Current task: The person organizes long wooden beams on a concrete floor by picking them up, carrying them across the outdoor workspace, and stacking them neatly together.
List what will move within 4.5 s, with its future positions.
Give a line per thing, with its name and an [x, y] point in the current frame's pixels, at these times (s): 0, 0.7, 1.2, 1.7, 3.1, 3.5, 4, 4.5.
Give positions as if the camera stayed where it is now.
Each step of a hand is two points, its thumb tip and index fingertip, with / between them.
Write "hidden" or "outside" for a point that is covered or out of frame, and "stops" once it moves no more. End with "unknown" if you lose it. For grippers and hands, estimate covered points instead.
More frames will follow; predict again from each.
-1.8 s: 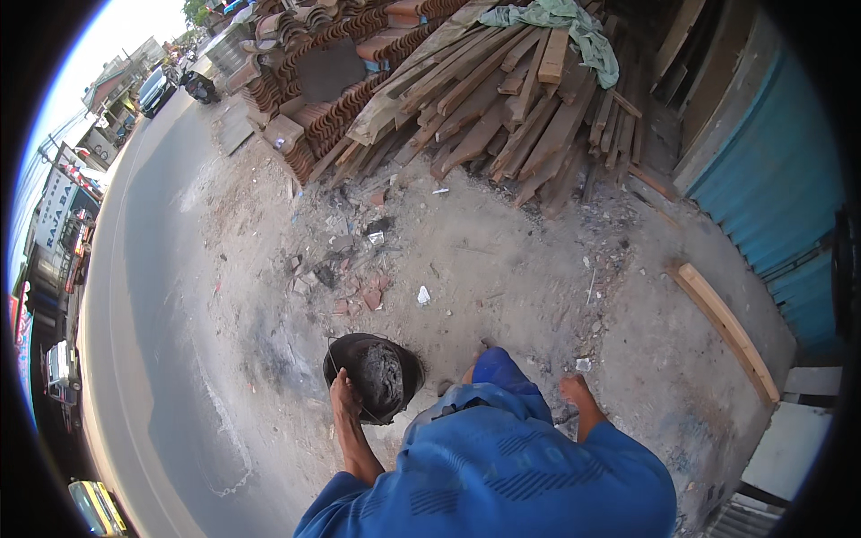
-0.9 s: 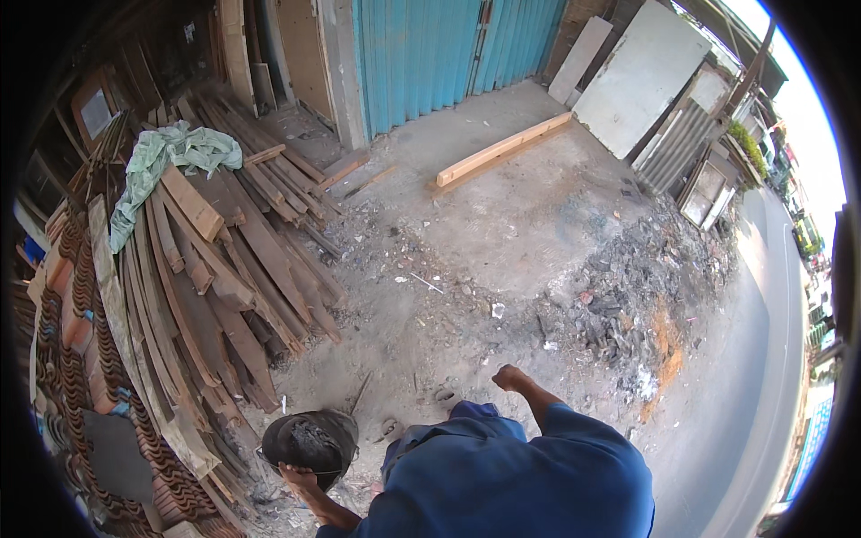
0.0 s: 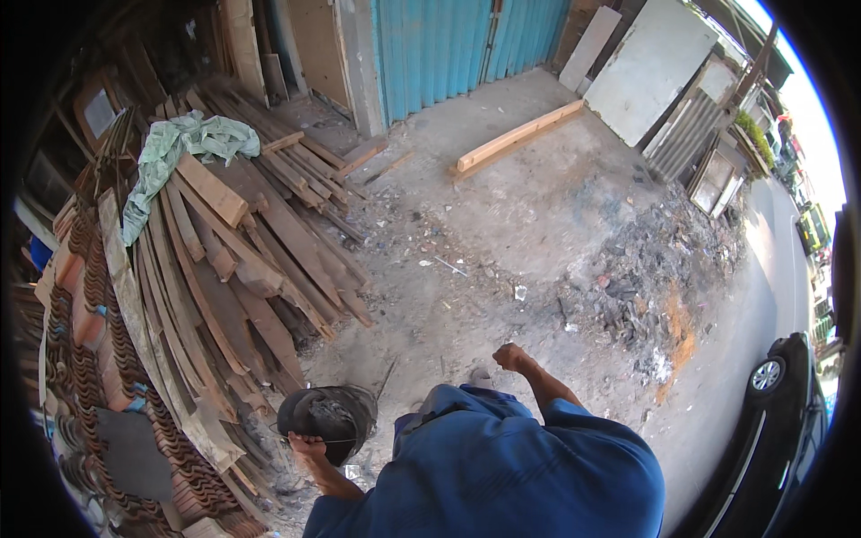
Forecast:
left hand: [286, 432]/[298, 439] [390, 413]/[391, 418] [459, 329]/[456, 335] [496, 302]/[492, 309] [559, 155]/[556, 159] [583, 121]/[581, 124] [596, 128]/[596, 132] [594, 95]/[593, 98]
right hand: [497, 360]/[498, 360] [513, 376]/[513, 375] [563, 341]/[563, 347] [588, 293]/[585, 299] [619, 180]/[619, 185] [633, 186]/[634, 192] [646, 125]/[645, 129] [634, 134]/[633, 137]

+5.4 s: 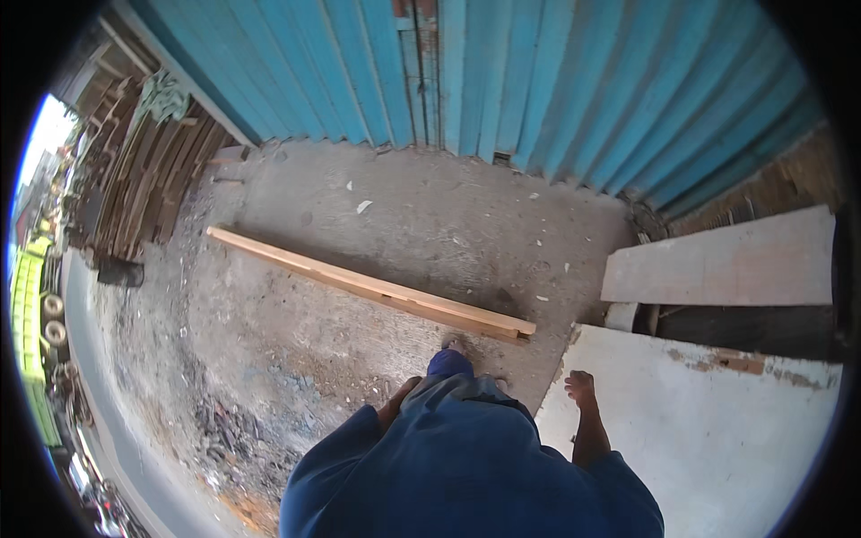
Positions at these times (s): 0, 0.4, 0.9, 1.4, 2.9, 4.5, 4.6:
left hand: [408, 391]/[407, 390] [402, 345]/[405, 354] [426, 366]/[432, 370] [388, 370]/[391, 371] [404, 393]/[409, 393] [273, 417]/[275, 416] [241, 406]/[248, 407]
right hand: [552, 368]/[553, 370] [551, 334]/[549, 338] [546, 293]/[547, 296] [534, 286]/[534, 287] [500, 296]/[501, 297] [260, 292]/[264, 292] [260, 291]/[264, 290]

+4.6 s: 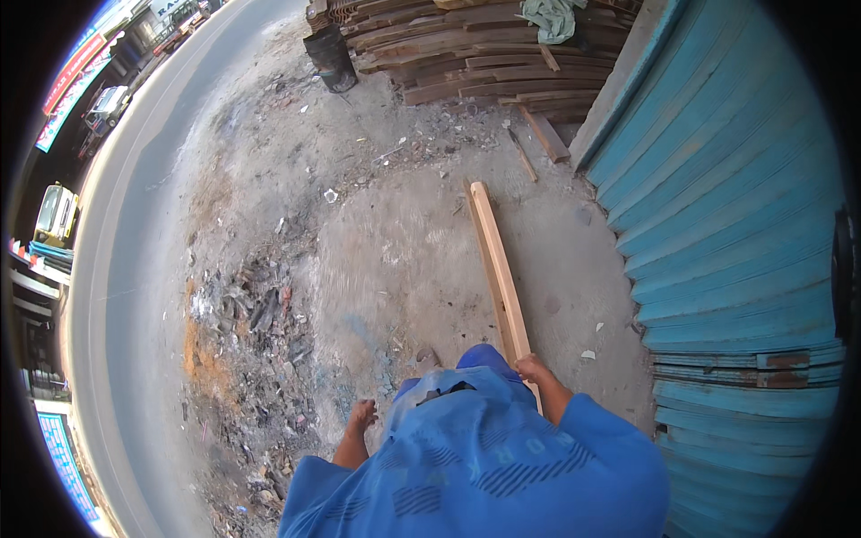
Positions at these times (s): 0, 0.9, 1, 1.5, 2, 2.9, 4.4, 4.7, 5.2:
long pale wooden beam: [504, 282] [504, 282] [504, 282] [504, 282] [504, 282] [504, 282] [504, 282] [504, 282] [459, 266]
left hand: [369, 403]/[371, 406] [387, 190]/[385, 199] [391, 174]/[388, 182] [414, 127]/[414, 130] [431, 151]/[434, 151] [456, 195]/[464, 189] [436, 188]/[443, 188] [438, 186]/[445, 185] [437, 179]/[453, 180]
right hand: [509, 366]/[512, 370] [477, 199]/[475, 206] [472, 200]/[470, 208] [416, 195]/[412, 201] [401, 182]/[402, 189] [421, 190]/[426, 195] [416, 218]/[416, 225] [442, 222]/[441, 225] [442, 222]/[442, 223]

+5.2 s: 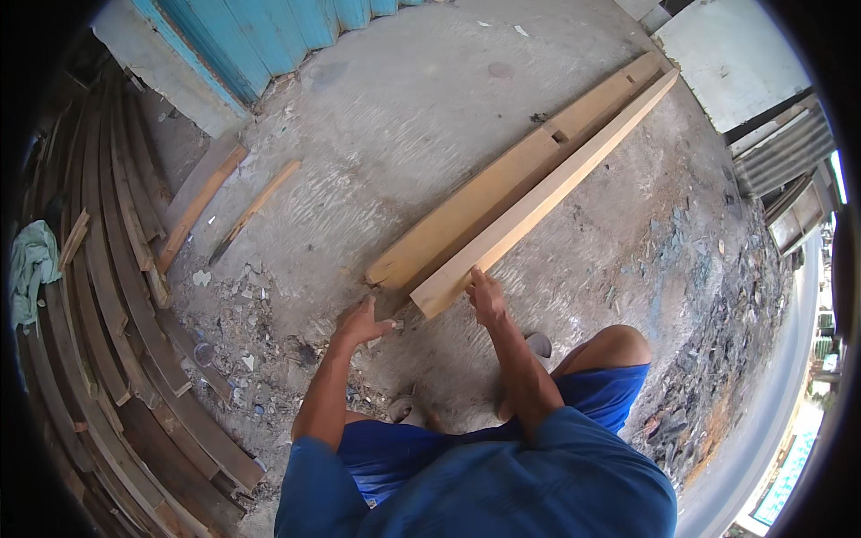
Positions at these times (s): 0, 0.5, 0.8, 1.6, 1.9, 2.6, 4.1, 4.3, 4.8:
long pale wooden beam: [554, 191] [550, 187] [566, 200] [591, 206] [585, 191] [604, 198] [590, 161] [555, 161] [536, 159]
left hand: [391, 328]/[369, 300] [393, 324]/[376, 301] [393, 323]/[380, 305] [384, 318]/[373, 301] [383, 319]/[369, 302] [492, 334]/[473, 288] [420, 356]/[405, 329] [402, 318]/[390, 288] [396, 290]/[377, 261]
right hand: [475, 270]/[466, 275] [479, 262]/[467, 264] [501, 273]/[478, 270] [489, 320]/[500, 296] [494, 283]/[482, 286] [496, 300]/[497, 309] [586, 146]/[566, 146] [571, 143]/[561, 157] [559, 151]/[548, 159]

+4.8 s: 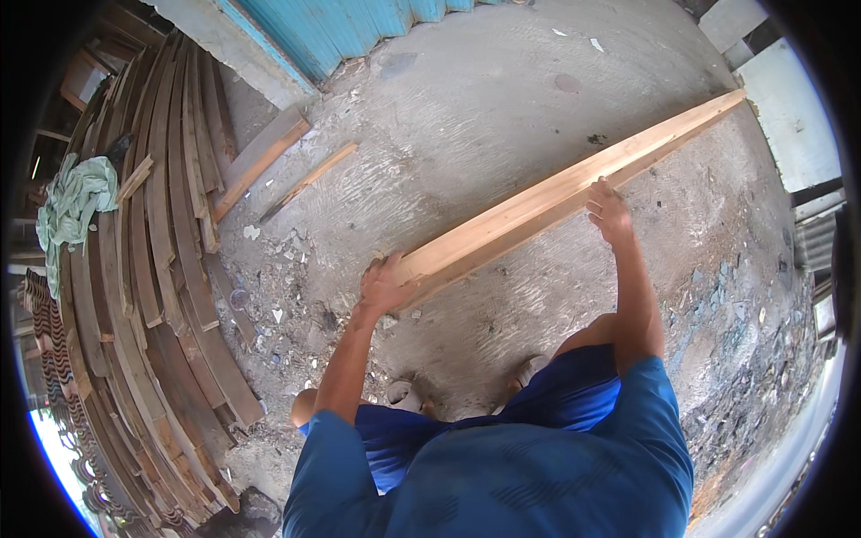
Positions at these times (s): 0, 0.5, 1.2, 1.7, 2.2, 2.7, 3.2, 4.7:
long pale wooden beam: [572, 184] [659, 117] stops
left hand: [414, 283]/[402, 252] [390, 312]/[370, 274] outside/[393, 524] outside outside outside outside outside
right hand: [602, 179]/[592, 185] [592, 232]/[601, 226] [490, 446]/[509, 420] unknown

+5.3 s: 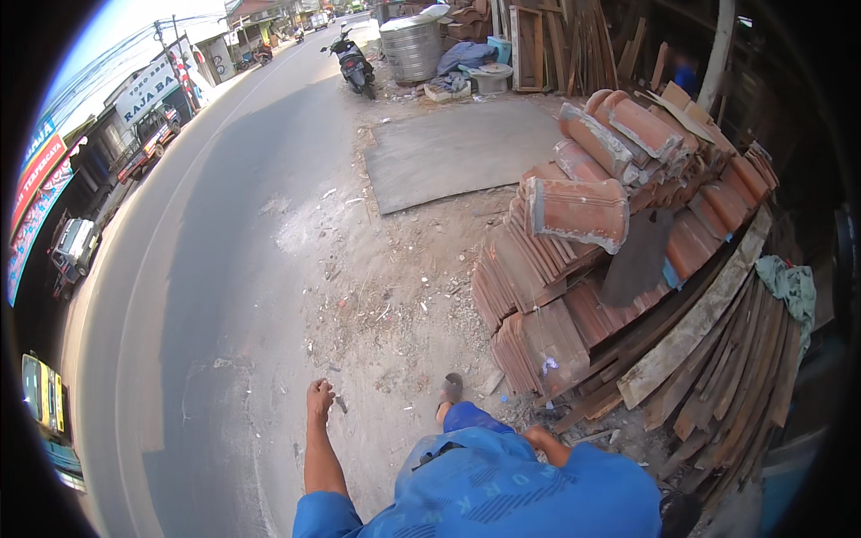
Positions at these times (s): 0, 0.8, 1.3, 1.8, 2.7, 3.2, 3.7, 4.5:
left hand: [328, 385]/[328, 382] [344, 301]/[343, 308] [382, 137]/[382, 142] [398, 156]/[396, 160] [489, 90]/[487, 91] [500, 101]/[500, 102] [552, 75]/[551, 77] [556, 82]/[555, 84]
right hand: [518, 440]/[524, 444] [425, 199]/[416, 205] [469, 217]/[467, 222] [483, 140]/[483, 146] [528, 147]/[527, 150] [570, 95]/[569, 98] [570, 118]/[569, 119] [601, 90]/[602, 93]

